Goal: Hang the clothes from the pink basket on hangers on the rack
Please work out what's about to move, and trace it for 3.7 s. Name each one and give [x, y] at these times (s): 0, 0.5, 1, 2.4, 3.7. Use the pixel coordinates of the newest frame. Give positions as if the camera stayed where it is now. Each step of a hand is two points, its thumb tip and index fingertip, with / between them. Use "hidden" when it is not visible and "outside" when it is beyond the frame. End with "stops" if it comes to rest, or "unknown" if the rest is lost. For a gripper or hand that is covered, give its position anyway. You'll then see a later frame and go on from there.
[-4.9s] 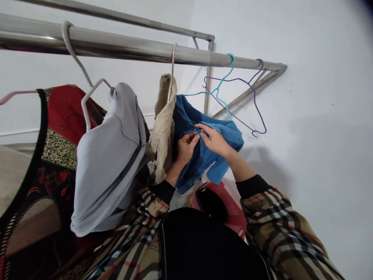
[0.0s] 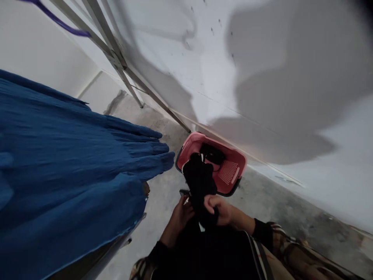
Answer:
black top with white lace collar: [200, 185] [174, 211] [125, 259] outside outside

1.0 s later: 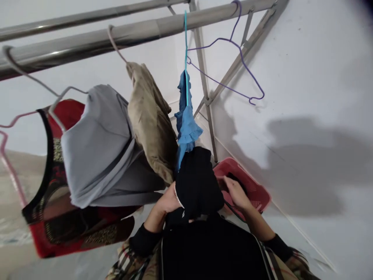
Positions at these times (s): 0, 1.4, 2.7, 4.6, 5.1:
black top with white lace collar: [197, 185] [223, 190] [210, 205] [181, 218] [199, 212]
purple wire hanger: [227, 58] [227, 58] [227, 58] [244, 199] [226, 199]
right hand: [220, 179]/[214, 182] [228, 155]/[213, 161] [219, 197]/[216, 195] [256, 206]/[246, 205] [214, 207]/[220, 213]

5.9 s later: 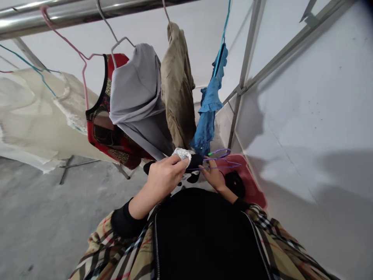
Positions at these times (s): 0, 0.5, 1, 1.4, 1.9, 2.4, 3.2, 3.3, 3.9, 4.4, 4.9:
black top with white lace collar: [188, 163] [191, 166] [190, 169] [188, 172] [186, 173] [181, 174] [192, 167] [191, 167] [242, 171] [275, 132] [251, 94]
purple wire hanger: [218, 160] [198, 160] [190, 162] [185, 163] [180, 164] [178, 163] [186, 161] [189, 162] [255, 148] [340, 40] [274, 11]
left hand: [184, 165]/[186, 163] [168, 167]/[171, 163] [159, 174]/[163, 170] [156, 179]/[157, 171] [155, 176]/[155, 169] [156, 173]/[158, 170] [165, 167]/[167, 164] [168, 168]/[172, 164] [165, 162]/[166, 156] [166, 171]/[167, 165] [164, 174]/[165, 168]
right hand: [200, 166]/[202, 160] [209, 166]/[207, 161] [220, 158]/[220, 152] [224, 158]/[223, 152] [220, 167]/[215, 161] [213, 166]/[210, 157] [231, 166]/[229, 171] [226, 168]/[228, 175] [299, 169]/[293, 170] outside [299, 28]/[304, 32]

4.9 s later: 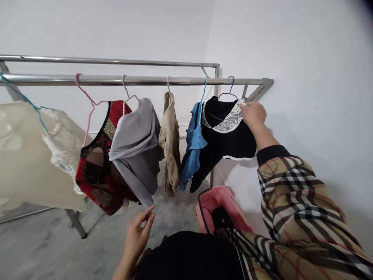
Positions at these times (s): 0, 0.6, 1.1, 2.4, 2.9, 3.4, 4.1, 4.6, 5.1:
black top with white lace collar: [224, 136] [227, 132] stops
khaki shirt: [169, 142] [169, 142] [169, 142] [174, 147] [169, 145] [167, 143] [153, 155] [169, 160] [186, 156]
left hand: [154, 214]/[154, 207] [158, 215]/[160, 208] [167, 213]/[170, 207] [158, 224]/[162, 216] [141, 223]/[146, 216] [139, 210]/[143, 204] [178, 130]/[179, 126] [181, 120]/[182, 121] [185, 110]/[185, 114]
right hand: [243, 105]/[245, 107] [237, 135]/[239, 130] [218, 169]/[218, 175] [195, 157]/[192, 157] [191, 171]/[194, 170] [187, 182]/[190, 186] [188, 191]/[189, 189] [203, 190]/[201, 187] unknown

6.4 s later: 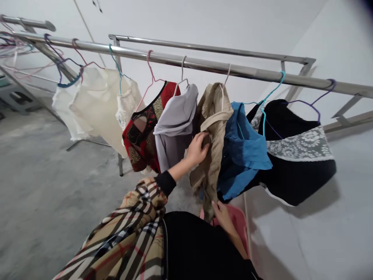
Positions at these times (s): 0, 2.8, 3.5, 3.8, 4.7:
khaki shirt: [211, 144] hidden [153, 117] stops
white top with blue collar: [66, 109] [66, 109] [68, 114] [68, 116] [86, 150]
dark indigo hanger: [63, 62] [63, 62] [59, 63] [58, 64] [15, 51]
left hand: [208, 143]/[208, 133] [68, 130]/[56, 123] unknown
right hand: [212, 201]/[212, 207] [136, 191]/[138, 192] [139, 189]/[140, 191] [138, 188]/[139, 190] [124, 184]/[128, 180]

